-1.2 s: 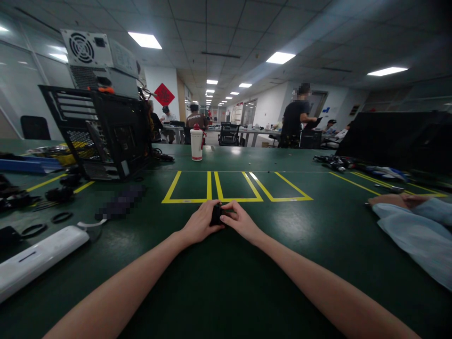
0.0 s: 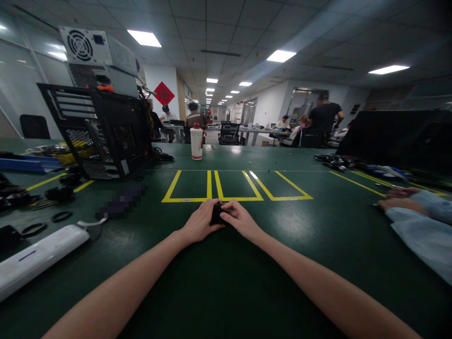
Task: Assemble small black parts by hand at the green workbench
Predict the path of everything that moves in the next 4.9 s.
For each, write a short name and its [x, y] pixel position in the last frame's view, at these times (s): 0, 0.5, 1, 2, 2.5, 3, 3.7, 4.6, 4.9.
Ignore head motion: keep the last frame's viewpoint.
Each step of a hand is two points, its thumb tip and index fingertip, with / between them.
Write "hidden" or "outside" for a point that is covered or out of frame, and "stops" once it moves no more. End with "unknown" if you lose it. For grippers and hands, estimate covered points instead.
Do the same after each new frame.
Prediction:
small black plastic housing with ring: [217, 214] [217, 214] [217, 214] [216, 214] [217, 215] [216, 214] [216, 214] [225, 217] [232, 214]
left hand: [223, 226]/[222, 203] [223, 226]/[222, 203] [223, 226]/[222, 203] [222, 226]/[221, 203] [222, 225]/[222, 203] [222, 225]/[221, 202] [220, 224]/[220, 202] [226, 226]/[232, 209] [237, 226]/[237, 211]
right hand: [223, 216]/[222, 209] [224, 216]/[223, 208] [223, 219]/[223, 209] [223, 221]/[223, 208] [222, 222]/[223, 207] [223, 222]/[222, 206] [222, 225]/[223, 209] [267, 217]/[263, 210] [265, 216]/[262, 209]

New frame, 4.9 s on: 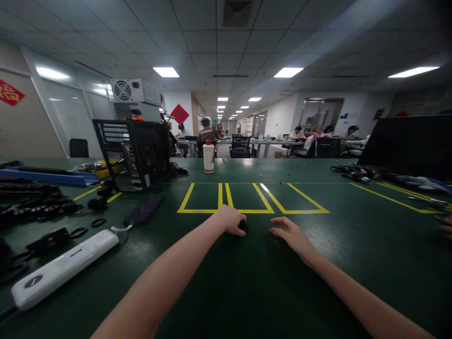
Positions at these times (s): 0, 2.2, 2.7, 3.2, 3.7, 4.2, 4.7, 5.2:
right hand: [274, 229]/[271, 222] [273, 233]/[270, 227] [272, 234]/[269, 228] [265, 232]/[262, 229] [226, 215]/[225, 212] stops

